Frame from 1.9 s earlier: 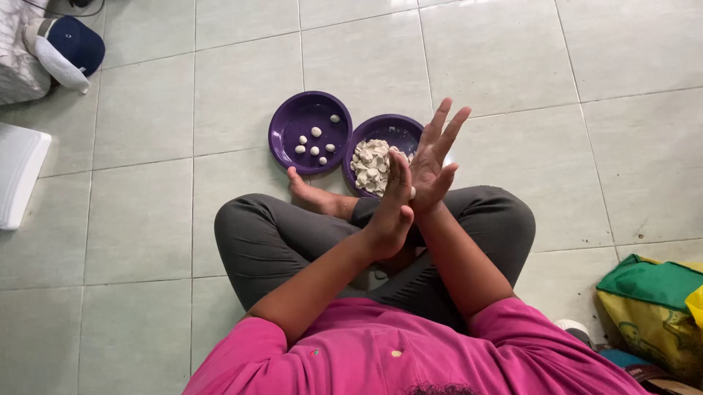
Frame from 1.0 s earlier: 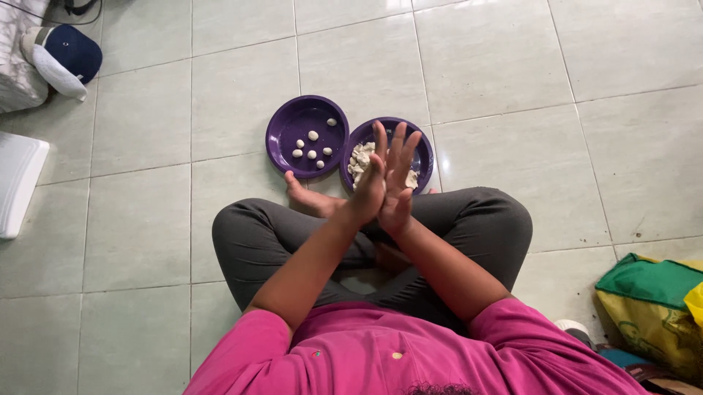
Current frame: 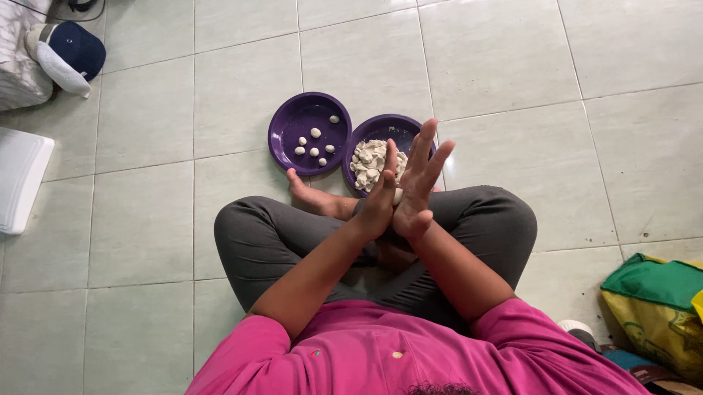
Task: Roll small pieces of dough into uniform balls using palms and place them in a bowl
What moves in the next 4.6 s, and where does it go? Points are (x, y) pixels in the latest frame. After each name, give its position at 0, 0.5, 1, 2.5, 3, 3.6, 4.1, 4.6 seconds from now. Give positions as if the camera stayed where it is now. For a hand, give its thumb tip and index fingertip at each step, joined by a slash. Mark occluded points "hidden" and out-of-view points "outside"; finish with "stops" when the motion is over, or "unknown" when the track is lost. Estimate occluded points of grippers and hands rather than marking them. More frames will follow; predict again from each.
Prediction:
small white dough ball: (398, 195) (392, 194) hidden hidden (347, 194) hidden hidden (282, 120)
left hand: (387, 174)/(390, 140) (378, 168)/(382, 137) (378, 168)/(376, 135) (355, 185)/(363, 163) (349, 188)/(338, 160) (286, 115)/(291, 111) (290, 112)/(292, 119) (298, 115)/(297, 120)
right hand: (427, 227)/(450, 143) (408, 201)/(414, 148) (398, 213)/(410, 140) (359, 189)/(378, 137) (345, 171)/(359, 135) (286, 144)/(283, 128) (282, 134)/(284, 126) (294, 134)/(300, 125)

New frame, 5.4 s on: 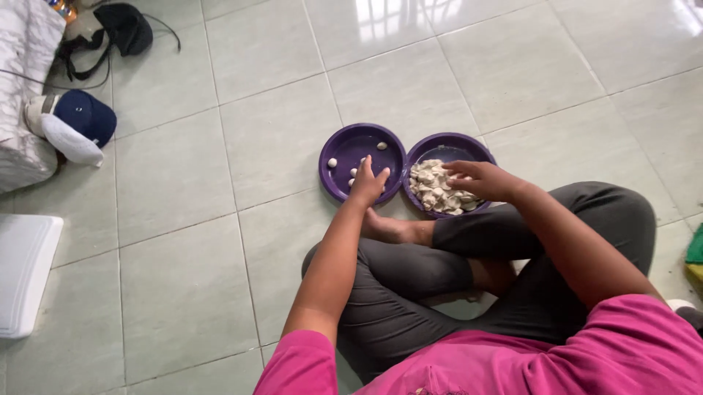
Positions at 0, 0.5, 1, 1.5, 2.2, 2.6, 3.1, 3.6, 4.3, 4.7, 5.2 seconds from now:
left hand: (387, 170)/(372, 154) (452, 186)/(445, 158) (435, 196)/(436, 173) (428, 189)/(434, 176) (435, 181)/(433, 178) (435, 172)/(430, 168) (425, 182)/(415, 174) (414, 182)/(405, 173) (409, 178)/(402, 177) (413, 179)/(407, 184) (414, 175)/(409, 185)
right hand: (447, 184)/(442, 166) (453, 175)/(460, 151) (448, 191)/(450, 164) (449, 192)/(445, 166) (448, 188)/(443, 163) (439, 183)/(435, 161) (418, 184)/(413, 171) (420, 186)/(416, 180) stops

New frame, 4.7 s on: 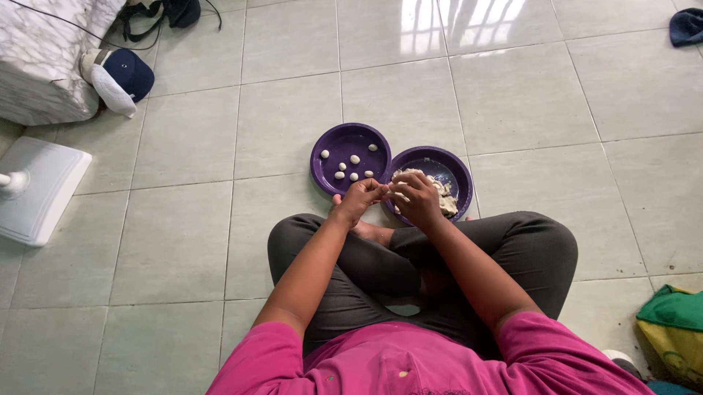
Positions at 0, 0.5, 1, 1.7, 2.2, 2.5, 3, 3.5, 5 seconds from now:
small white dough ball: (389, 189) (387, 190) (388, 188) (381, 187) (385, 190) (375, 193) (359, 197) hidden hidden
left hand: (392, 185)/(386, 189) (390, 180)/(384, 189) (389, 187)/(384, 185) (389, 189)/(378, 183) (358, 165)/(382, 173) (350, 171)/(377, 168) (338, 177)/(361, 155) (429, 202)/(428, 181) (424, 223)/(422, 197)
right hand: (388, 192)/(389, 189) (388, 190)/(389, 188) (386, 190)/(389, 183) (383, 194)/(380, 182) (386, 189)/(386, 187) (364, 222)/(361, 190) (431, 221)/(434, 161) (450, 232)/(454, 168) (446, 240)/(438, 180)

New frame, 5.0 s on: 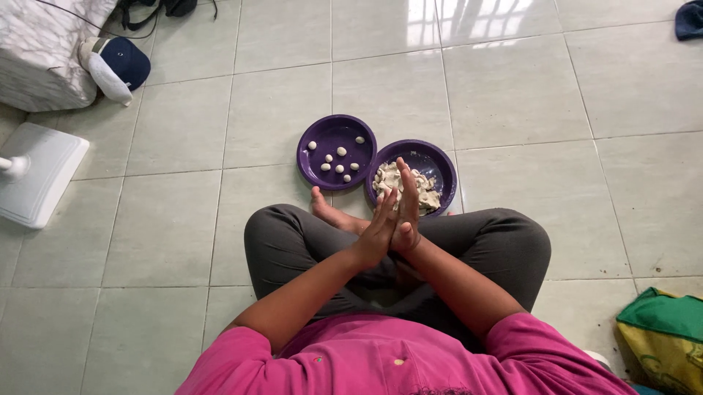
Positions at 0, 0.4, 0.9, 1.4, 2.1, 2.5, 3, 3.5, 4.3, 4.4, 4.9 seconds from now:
left hand: (399, 214)/(399, 189) (427, 233)/(401, 185) (420, 191)/(397, 152) (438, 225)/(427, 165) (444, 194)/(419, 174) (451, 201)/(438, 168) (395, 195)/(406, 174) (392, 205)/(400, 185) (421, 181)/(400, 139) (424, 184)/(401, 138) (407, 199)/(401, 164)
right hand: (409, 231)/(405, 170) (423, 234)/(427, 175) (438, 250)/(443, 182) (448, 211)/(426, 164) (436, 177)/(404, 157) (432, 181)/(420, 153) (426, 198)/(422, 158) (436, 206)/(436, 157) (448, 190)/(443, 148) (433, 196)/(434, 155) (453, 201)/(456, 155)

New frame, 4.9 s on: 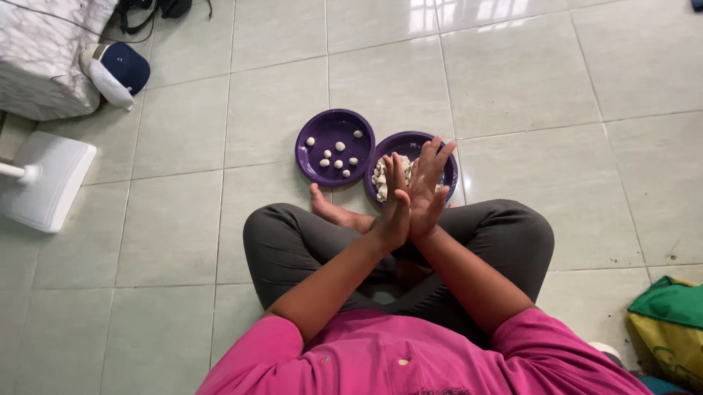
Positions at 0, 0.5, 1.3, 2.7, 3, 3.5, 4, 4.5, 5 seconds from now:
left hand: (402, 191)/(397, 154) (400, 199)/(390, 160) (394, 180)/(380, 148) (401, 218)/(394, 162) (438, 191)/(425, 159) (411, 169)/(390, 123) (429, 218)/(427, 162) (394, 164)/(396, 135) (401, 188)/(410, 155)
right hand: (447, 192)/(451, 144) (432, 192)/(439, 146) (430, 202)/(425, 140) (457, 179)/(447, 139) (452, 179)/(434, 138) (461, 175)/(422, 135) (446, 170)/(431, 132) (435, 201)/(428, 146) (434, 187)/(431, 134)

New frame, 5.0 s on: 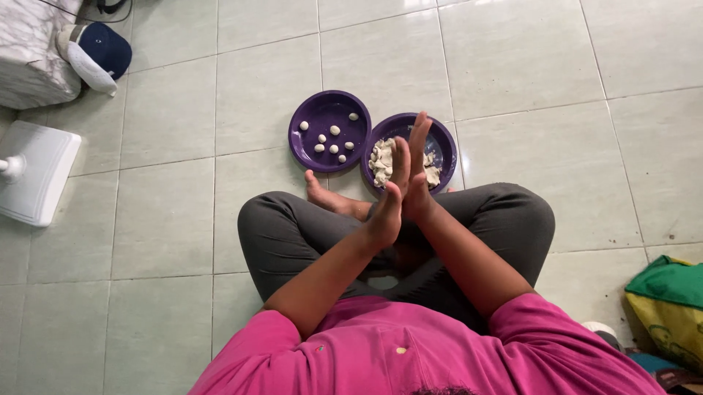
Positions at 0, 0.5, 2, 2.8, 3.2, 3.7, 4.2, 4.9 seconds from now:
left hand: (394, 176)/(403, 141) (333, 148)/(329, 112) (401, 188)/(389, 151) (392, 170)/(374, 134) (406, 200)/(392, 157) (401, 187)/(386, 149) (402, 171)/(389, 116) (395, 166)/(393, 136)
right hand: (428, 175)/(425, 118) (418, 208)/(381, 149) (433, 176)/(419, 126) (433, 175)/(413, 130) (439, 157)/(423, 121) (435, 169)/(415, 127) (431, 180)/(424, 134) (429, 217)/(441, 147)

